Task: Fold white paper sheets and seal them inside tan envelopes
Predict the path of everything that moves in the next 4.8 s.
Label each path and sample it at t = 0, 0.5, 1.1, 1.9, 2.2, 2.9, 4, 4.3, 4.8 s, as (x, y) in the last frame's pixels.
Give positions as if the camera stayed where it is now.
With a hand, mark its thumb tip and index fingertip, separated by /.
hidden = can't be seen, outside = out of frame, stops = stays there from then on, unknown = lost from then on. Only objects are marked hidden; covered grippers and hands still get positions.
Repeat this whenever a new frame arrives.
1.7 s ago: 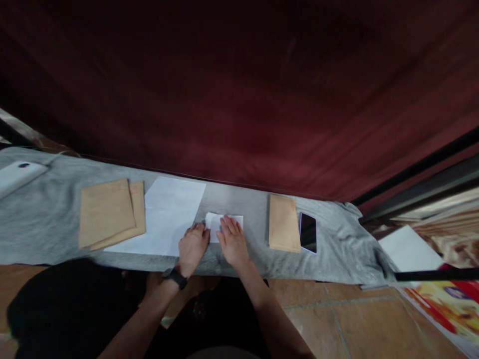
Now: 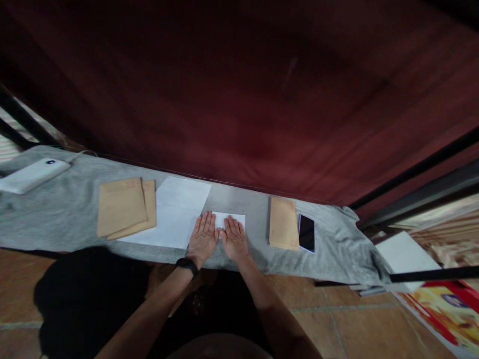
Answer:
folded white paper sheet: (227, 225) (224, 225) (228, 227) (229, 208) (229, 230) (229, 229) (227, 231) (228, 232) (230, 234)
left hand: (216, 231)/(213, 217) (233, 239)/(236, 225) (229, 247)/(226, 227) (224, 232)/(236, 229) (234, 240)/(241, 234) (230, 239)/(227, 226) (221, 238)/(220, 222) (224, 237)/(219, 221) (226, 239)/(226, 225)
right hand: (222, 233)/(225, 220) (239, 233)/(241, 220) (242, 233)/(247, 221) (233, 218)/(226, 214) (226, 235)/(218, 226) (226, 239)/(226, 226) (224, 239)/(224, 227) (235, 240)/(238, 227) (238, 241)/(242, 227)

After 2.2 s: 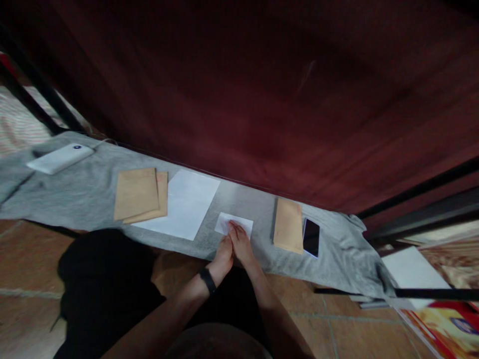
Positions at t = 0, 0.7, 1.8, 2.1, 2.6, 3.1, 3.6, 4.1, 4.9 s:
left hand: (239, 236)/(246, 231) (235, 234)/(233, 222) (226, 233)/(226, 217) (229, 232)/(225, 216) (231, 234)/(232, 221) (233, 239)/(239, 228) (228, 237)/(233, 225) (223, 235)/(224, 220) (229, 233)/(227, 217)
right hand: (231, 230)/(225, 221) (231, 235)/(232, 221) (229, 234)/(230, 223) (239, 236)/(243, 224) (242, 237)/(247, 225) (241, 234)/(244, 222) (231, 233)/(234, 220) (243, 235)/(247, 222) (247, 236)/(252, 224)

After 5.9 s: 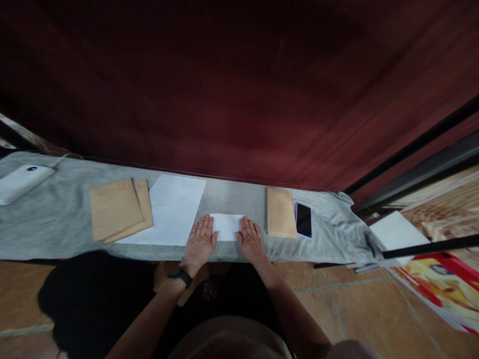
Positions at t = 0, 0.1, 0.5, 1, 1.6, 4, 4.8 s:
tan envelope: (115, 208) (115, 208) (115, 208) (115, 208) (115, 208) (196, 226) (206, 242)
left hand: (216, 234)/(213, 219) (214, 235)/(211, 220) (213, 231)/(209, 218) (207, 220)/(212, 220) (213, 226)/(211, 230) unknown
right hand: (238, 234)/(241, 221) (239, 234)/(242, 221) (240, 235)/(242, 222) (246, 227)/(244, 229) (233, 226)/(233, 214) (215, 236)/(211, 233) (235, 244)/(228, 240)

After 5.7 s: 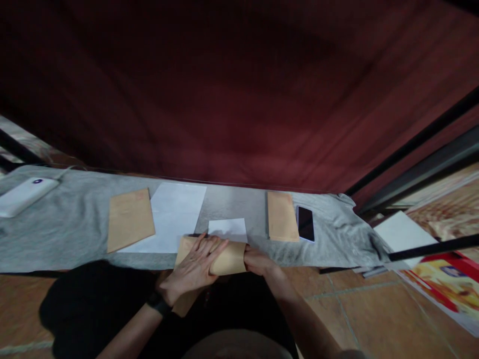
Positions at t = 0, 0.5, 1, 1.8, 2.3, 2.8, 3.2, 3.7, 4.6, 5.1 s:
folded white paper sheet: (227, 229) (235, 229) (240, 223) (237, 232) (238, 226) hidden hidden hidden hidden hidden
tan envelope: (212, 256) (190, 245) (186, 245) (188, 245) (205, 241) (208, 239) (210, 237) (217, 221) (225, 221) (223, 219)
left hand: (213, 270)/(227, 241) (194, 255)/(197, 225) (191, 258)/(192, 226) (195, 257)/(199, 226) (210, 256)/(216, 223) (214, 254)/(220, 223) (213, 253)/(222, 223) (216, 247)/(215, 249) (227, 249)/(227, 233) (222, 246)/(224, 242)

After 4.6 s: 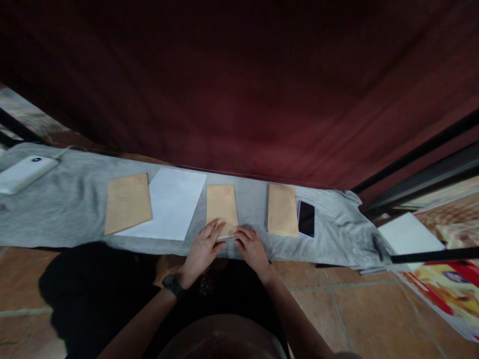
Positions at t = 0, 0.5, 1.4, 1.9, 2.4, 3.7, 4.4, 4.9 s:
left hand: (222, 240)/(224, 224) (218, 236)/(221, 232) (215, 240)/(223, 229) (231, 206)/(232, 194) (231, 213)/(236, 203) (224, 254)/(225, 233) (217, 242)/(223, 231) (220, 237)/(224, 232)
right hand: (237, 243)/(232, 237) (234, 234)/(231, 234) (219, 248)/(216, 234) (218, 250)/(217, 232) (222, 248)/(216, 235) (225, 201)/(225, 190) (230, 234)/(230, 221) (238, 220)/(231, 220)

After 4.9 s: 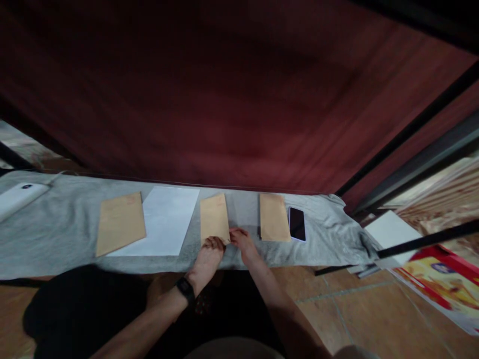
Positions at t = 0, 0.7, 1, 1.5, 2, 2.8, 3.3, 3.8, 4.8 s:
tan envelope: (214, 219) (219, 222) (220, 220) (220, 223) (220, 219) (221, 221) (221, 215) (277, 217) (271, 218)
right hand: (232, 230)/(226, 231) (219, 249)/(216, 238) (220, 257)/(218, 242) (232, 247)/(225, 243) (233, 248)/(226, 244) (233, 239)/(234, 234) (241, 233)/(240, 231) (292, 231)/(290, 232) (237, 245)/(233, 243)

